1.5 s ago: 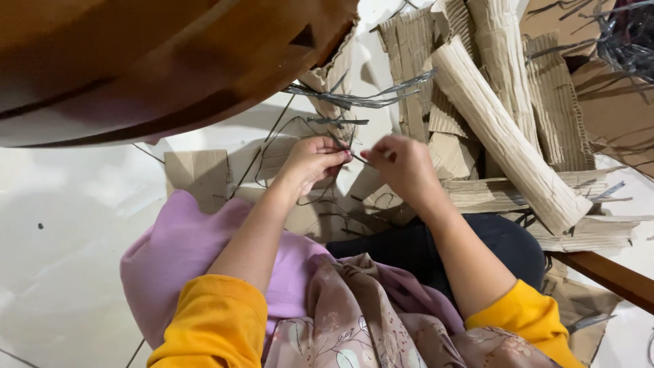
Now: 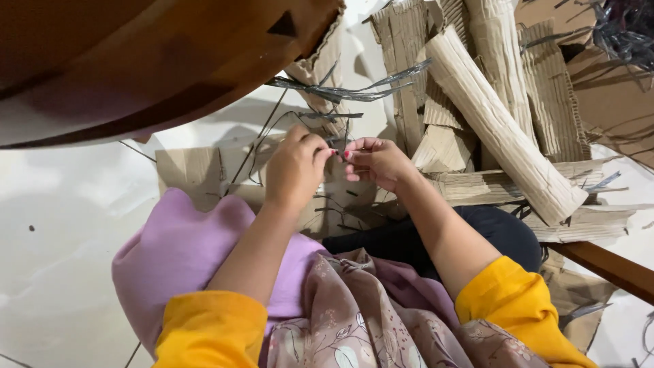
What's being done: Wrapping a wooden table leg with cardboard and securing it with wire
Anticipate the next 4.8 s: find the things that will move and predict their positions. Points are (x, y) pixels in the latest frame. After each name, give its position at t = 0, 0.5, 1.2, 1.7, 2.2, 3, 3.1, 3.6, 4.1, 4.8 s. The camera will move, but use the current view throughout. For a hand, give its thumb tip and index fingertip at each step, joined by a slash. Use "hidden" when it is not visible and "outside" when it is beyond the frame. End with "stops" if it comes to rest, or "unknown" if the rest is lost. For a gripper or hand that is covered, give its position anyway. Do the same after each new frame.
thin dark wire tie: (340, 151) (311, 153) (342, 140) (339, 135) (341, 139) (341, 134) (342, 135) (342, 130) (344, 148) (340, 137)
left hand: (328, 150)/(323, 152) (279, 129)/(289, 139) (337, 153)/(320, 154) (330, 147)/(336, 152) (337, 158)/(334, 155) (340, 137)/(332, 133) (342, 137)/(330, 134) (338, 136)/(330, 130) (337, 133)/(332, 133) (344, 139)/(335, 135)
right hand: (347, 157)/(347, 151) (351, 175)/(343, 175) (362, 141)/(356, 157) (359, 136)/(361, 137) (354, 132)/(356, 131) (346, 141)/(343, 135) (350, 145)/(345, 140) (354, 131)/(351, 131) (355, 170)/(353, 170) (347, 130)/(347, 132)

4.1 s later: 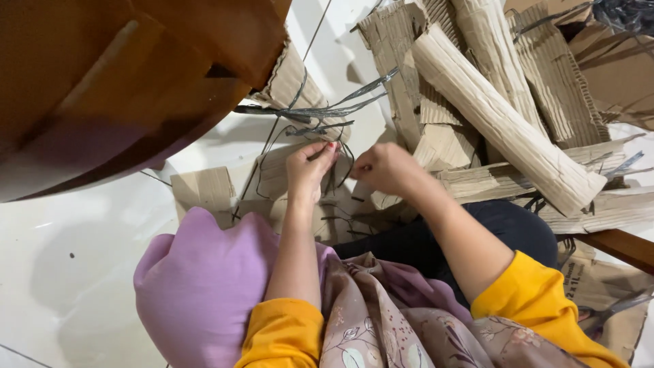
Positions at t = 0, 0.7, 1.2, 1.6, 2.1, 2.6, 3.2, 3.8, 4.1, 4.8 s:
thin dark wire tie: (343, 155) (338, 145) (335, 148) (337, 145) (337, 143) (341, 143) (336, 139) (343, 136) stops
left hand: (333, 142)/(330, 143) (341, 148)/(333, 144) (334, 155)/(330, 146) (341, 143)/(333, 154) (338, 151)/(333, 155) (339, 154)/(340, 142) (317, 145)/(314, 145) (337, 158)/(321, 154) (372, 193)/(369, 183) (334, 208)/(337, 203)
right hand: (354, 177)/(352, 177) (342, 138)/(343, 140) (336, 156)/(340, 155) (341, 151)/(342, 144) (342, 146)/(344, 133) (343, 149)/(343, 131) (362, 137)/(355, 133) (379, 136)/(371, 117) (447, 164)/(438, 158) (424, 167)/(421, 160)

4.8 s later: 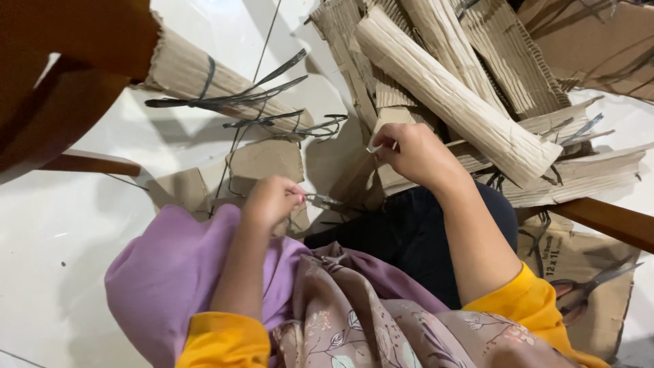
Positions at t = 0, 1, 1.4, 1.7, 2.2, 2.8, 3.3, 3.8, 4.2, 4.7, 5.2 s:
round wooden table: (61, 66) (61, 66) outside outside outside (30, 117) stops
corrugated cardboard sleeve: (215, 84) (215, 84) (237, 110) (188, 168) (29, 278) outside hidden hidden hidden hidden hidden
left hand: (300, 200)/(305, 195) (214, 182)/(214, 172) (153, 188)/(39, 168) (106, 213)/outside outside (57, 333)/(15, 333) (185, 148)/(198, 142) (200, 122)/(179, 95) (236, 169)/(220, 138) (315, 213)/(264, 165) (346, 182)/(360, 151)
right hand: (379, 152)/(377, 145) (290, 106)/(297, 81) (249, 105)/(239, 75) (201, 157)/(196, 140) (80, 258)/(82, 228) (99, 226)/(105, 224) (155, 79)/(157, 11) (223, 92)/(226, 80) (263, 134)/(267, 127) (312, 162)/(314, 130) (400, 84)/(420, 46)

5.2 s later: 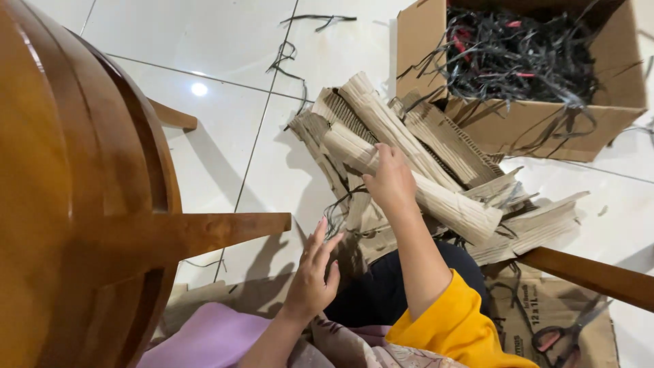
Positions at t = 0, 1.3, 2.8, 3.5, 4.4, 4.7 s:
long rolled corrugated cardboard: (412, 184) (252, 230) (239, 231) (237, 242) (224, 234) (222, 245)
dark gray wire tie: (345, 201) (267, 264) (279, 202) hidden (226, 298) (215, 281)
left hand: (335, 262)/(342, 235) (259, 256)/(251, 255) (226, 249)/(190, 237) (232, 252)/(215, 232) (239, 289)/(249, 271) (226, 271)/(229, 260)
right hand: (367, 175)/(378, 146) (244, 252)/(258, 227) (292, 205)/(287, 206) (207, 266)/(208, 220) (198, 254)/(219, 220) (240, 261)/(225, 216)

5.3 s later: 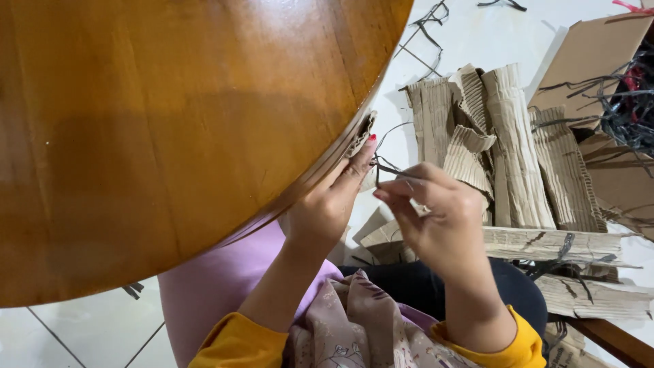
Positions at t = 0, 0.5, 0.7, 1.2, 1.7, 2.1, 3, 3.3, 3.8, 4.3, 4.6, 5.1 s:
dark gray wire tie: (386, 167) (376, 157) (363, 162) (365, 166) (365, 172) (367, 171) (375, 160) (374, 164) (377, 165) (386, 155) (382, 158) (381, 164)
left hand: (372, 158)/(382, 138) (366, 178)/(369, 161) (359, 175)/(361, 163) (357, 181)/(367, 173) (363, 187)/(373, 191) (360, 186)/(374, 193) (367, 180)/(376, 191) (367, 185)/(374, 192) (363, 180)/(371, 189) (367, 179)/(373, 188) (373, 183)/(374, 188) (365, 178)/(373, 188)
right hand: (378, 192)/(377, 191) (444, 196)/(418, 185) (376, 178)/(370, 160) (367, 167)/(367, 168) (363, 168)/(369, 165) (372, 190)/(359, 173) (379, 170)/(387, 152) (383, 166)/(377, 163) (366, 190)/(369, 177) (380, 161)/(380, 157) (384, 163)/(383, 157) (373, 173)/(390, 154)

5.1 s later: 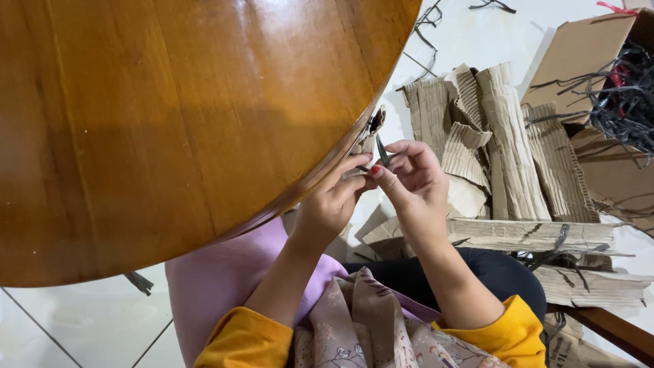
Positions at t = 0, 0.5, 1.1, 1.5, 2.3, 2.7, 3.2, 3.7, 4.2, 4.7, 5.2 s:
dark gray wire tie: (381, 158) (385, 157) (352, 200) (375, 151) (370, 156) (364, 157) (362, 173) (352, 177) (359, 163) (356, 159) (359, 155)
left hand: (367, 171)/(375, 181) (370, 170)/(376, 183) (331, 190)/(329, 183) (321, 167)/(298, 147) (354, 173)/(328, 151) (356, 165)/(361, 172) (367, 158)/(347, 148) (358, 179)/(363, 170) (365, 167)/(347, 148) (351, 176)/(348, 167) (354, 163)/(354, 158)
right hand: (373, 168)/(390, 149) (378, 161)/(381, 152) (350, 202)/(344, 210) (379, 155)/(380, 166) (384, 147)/(370, 159) (386, 161)/(381, 174) (362, 202)/(349, 207) (364, 176)/(357, 178) (369, 162)/(363, 172) (365, 157)/(359, 162) (367, 156)/(360, 156)

